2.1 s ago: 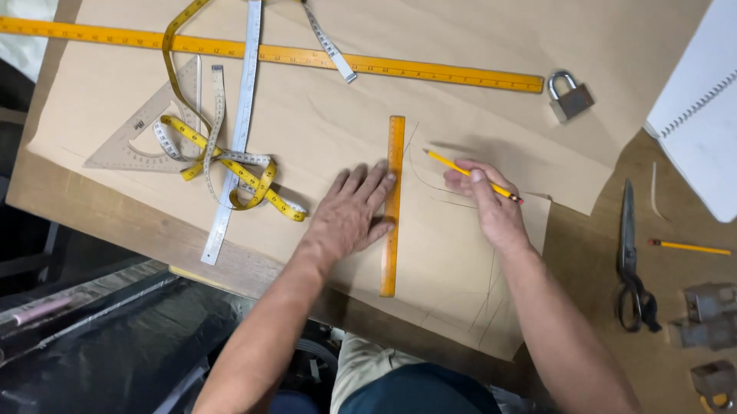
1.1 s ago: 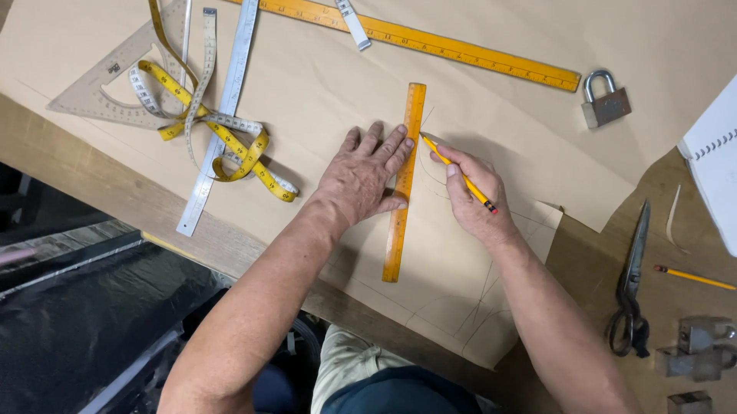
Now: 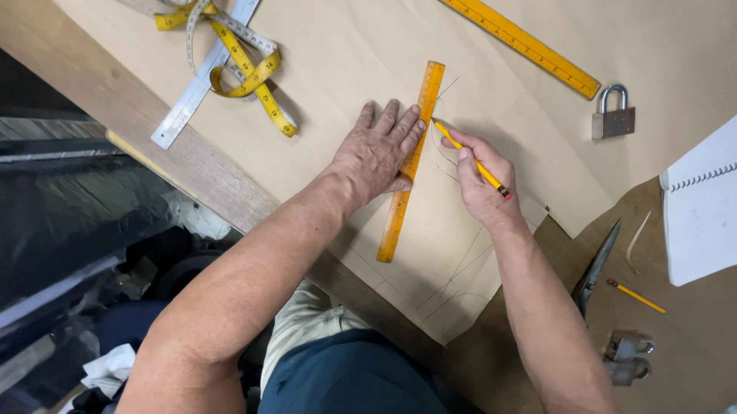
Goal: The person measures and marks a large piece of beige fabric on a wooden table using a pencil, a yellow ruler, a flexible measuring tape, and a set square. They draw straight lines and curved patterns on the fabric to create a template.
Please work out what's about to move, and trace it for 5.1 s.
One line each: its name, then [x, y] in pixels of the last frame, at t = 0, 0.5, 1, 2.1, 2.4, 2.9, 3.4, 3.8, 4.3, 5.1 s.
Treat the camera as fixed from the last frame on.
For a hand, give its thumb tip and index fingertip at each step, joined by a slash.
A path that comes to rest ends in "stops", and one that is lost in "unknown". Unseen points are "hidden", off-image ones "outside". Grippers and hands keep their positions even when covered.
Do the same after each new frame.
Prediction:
short orange ruler: [411, 163] [414, 166] [417, 175] [427, 191] [432, 197] [440, 202] [452, 204] [460, 205] [468, 202] [455, 225]
yellow pencil with red eraser: [472, 159] [475, 160] [479, 165] [483, 169] [487, 175] [490, 173] [495, 168] [499, 167] [504, 167] [596, 195]
left hand: [407, 188]/[420, 125] [411, 194]/[419, 131] [415, 200]/[419, 138] [434, 216]/[422, 157] [439, 219]/[423, 164] [451, 224]/[428, 172] [468, 224]/[435, 177] [480, 219]/[439, 178] [492, 212]/[444, 181] [464, 232]/[428, 196]
right hand: [465, 154]/[449, 131] [468, 155]/[448, 137] [470, 160]/[450, 144] [471, 165]/[450, 155] [472, 171]/[451, 162] [473, 171]/[451, 163] [479, 170]/[457, 164] [484, 169]/[462, 164] [487, 171]/[466, 169] [580, 200]/[563, 182]

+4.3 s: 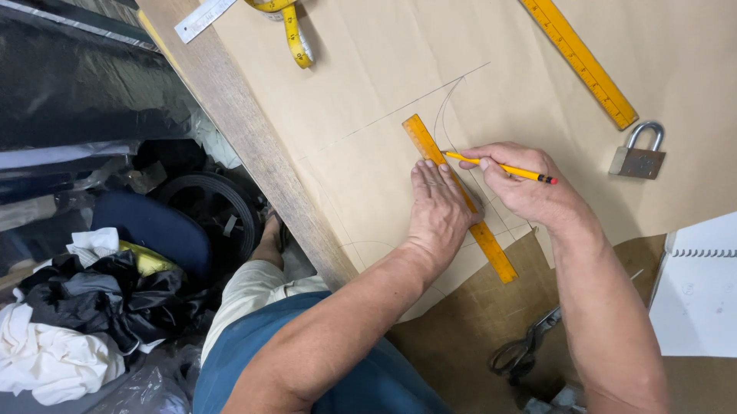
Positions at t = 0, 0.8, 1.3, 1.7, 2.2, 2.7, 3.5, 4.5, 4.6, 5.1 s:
short orange ruler: [461, 198] [439, 215] [405, 241] [408, 227] [444, 318] [476, 330] hidden hidden hidden hidden
yellow pencil with red eraser: [501, 167] [586, 223] [462, 237] [352, 255] [327, 330] [415, 330] [350, 220] outside outside outside
yellow and white measuring tape: [288, 17] [288, 17] [288, 17] [288, 17] [288, 17] [288, 17] [288, 17] outside outside outside
curved silver metal ruler: [205, 18] [205, 18] [205, 18] [205, 18] [205, 18] [205, 18] [205, 18] outside outside outside
left hand: [480, 215]/[444, 168] [445, 225]/[423, 178] [375, 192]/[404, 179] [340, 168]/[353, 169] [389, 309]/[395, 301] [287, 169]/[308, 161] outside outside outside outside
right hand: [483, 165]/[464, 157] [563, 223]/[553, 199] [456, 250]/[455, 250] [344, 262]/[350, 266] [313, 322]/[319, 319] [403, 329]/[420, 338] [336, 222]/[338, 230] outside outside outside

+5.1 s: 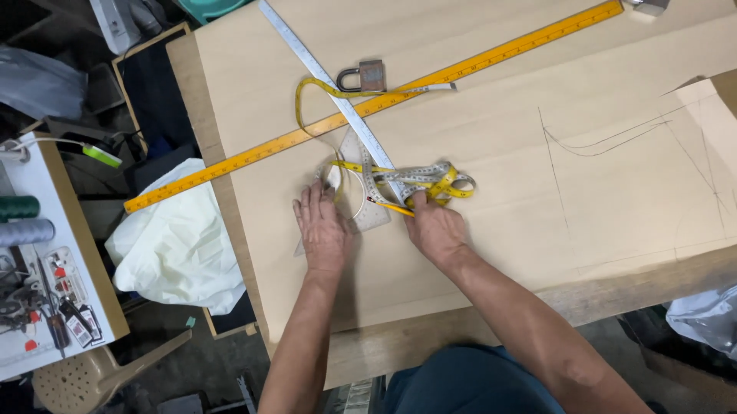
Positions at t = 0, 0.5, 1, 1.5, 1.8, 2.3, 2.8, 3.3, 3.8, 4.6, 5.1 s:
yellow pencil with red eraser: [394, 207] [443, 247] [585, 212] [715, 209] outside outside stops
yellow and white measuring tape: [403, 176] [389, 188] [433, 203] [501, 216] [482, 220] [493, 215] [514, 213] [506, 215] [511, 216] [495, 218] [451, 230]
curved silver metal ruler: [351, 115] [375, 148] stops
left hand: [342, 214]/[334, 198] [400, 200]/[398, 192] [569, 270]/[566, 260] [674, 251]/[653, 257] [642, 251]/[620, 255] [668, 249]/[644, 253] [673, 253]/[649, 259] [668, 251]/[645, 256] [670, 252]/[646, 257] [649, 256]/[629, 261] [492, 284]/[482, 286]
right hand: [410, 220]/[420, 210] [461, 257]/[460, 244] [579, 239]/[571, 235] [731, 234]/[710, 235] outside outside outside [736, 260]/outside outside outside [736, 261]/outside

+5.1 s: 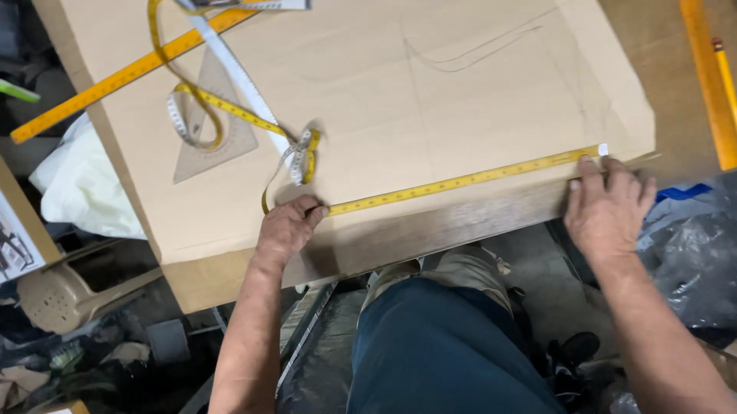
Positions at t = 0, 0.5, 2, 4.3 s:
yellow and white measuring tape: [302, 155] [297, 159] [321, 136] [326, 137]
left hand: [329, 208]/[326, 211] [320, 210]/[313, 215] [342, 171]/[336, 170] [341, 155]/[332, 158]
right hand: [574, 187]/[587, 159] [571, 190]/[581, 163] [601, 180]/[600, 154] [642, 140]/[644, 139]

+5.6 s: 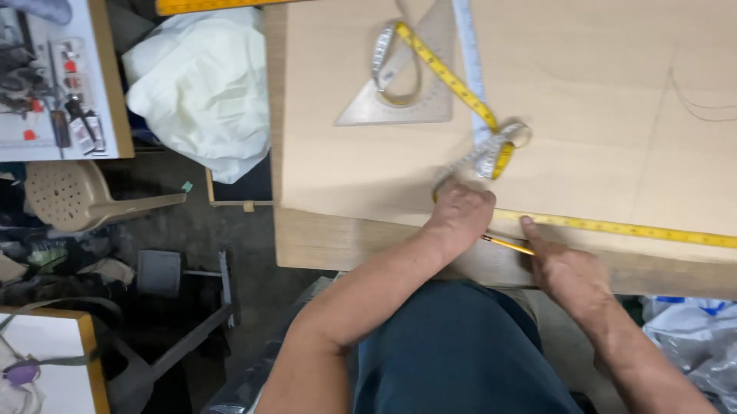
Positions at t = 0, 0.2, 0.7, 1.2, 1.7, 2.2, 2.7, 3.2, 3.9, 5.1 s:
yellow pencil with red eraser: [509, 245] [508, 243] [508, 245] [510, 230] [404, 245] [382, 236] [380, 235] [357, 231] [382, 248] hidden
yellow and white measuring tape: [493, 152] [433, 160] [271, 155] [270, 160] [270, 157] [271, 158] [273, 160] [274, 161] [270, 151] outside
left hand: [476, 215]/[481, 213] [412, 204]/[415, 208] [321, 185]/[313, 189] [322, 186]/[313, 185] [321, 189]/[311, 184] [322, 190]/[312, 184] [317, 186]/[313, 183] [322, 190]/[315, 183] [323, 190]/[317, 183] outside
right hand: [528, 261]/[527, 220] [527, 261]/[527, 218] [528, 262]/[526, 222] [527, 250]/[527, 218] [379, 222]/[368, 211] [364, 219]/[359, 205] [357, 225]/[349, 216] [342, 217]/[335, 204] [366, 235]/[361, 226] outside

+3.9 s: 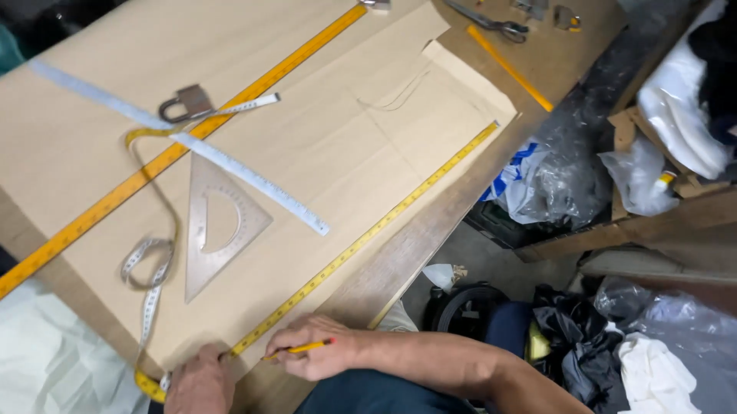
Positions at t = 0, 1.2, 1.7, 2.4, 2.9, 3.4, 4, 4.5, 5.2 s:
yellow pencil with red eraser: [299, 348] hidden hidden [417, 157] [337, 219] [267, 340] [225, 409] [195, 326] [218, 308]
yellow and white measuring tape: [147, 380] [453, 115] [389, 118] [329, 120] stops
clear triangular set square: [219, 224] [219, 224] [219, 224] [221, 231] [232, 311] [229, 305] [232, 297] [243, 293] [247, 298]
curved silver metal ruler: [190, 141] [190, 141] [190, 141] [190, 141] [235, 169] [217, 198] stops
left hand: [226, 358]/[216, 359] [567, 83]/[554, 74] [370, 227]/[351, 219] [282, 238]/[246, 231] [253, 348]/[238, 326] [275, 340]/[245, 312] [234, 403]/[227, 387] [203, 345]/[196, 342] [216, 327]/[198, 305]
right hand: [280, 353]/[272, 351] [507, 160]/[458, 135] unknown

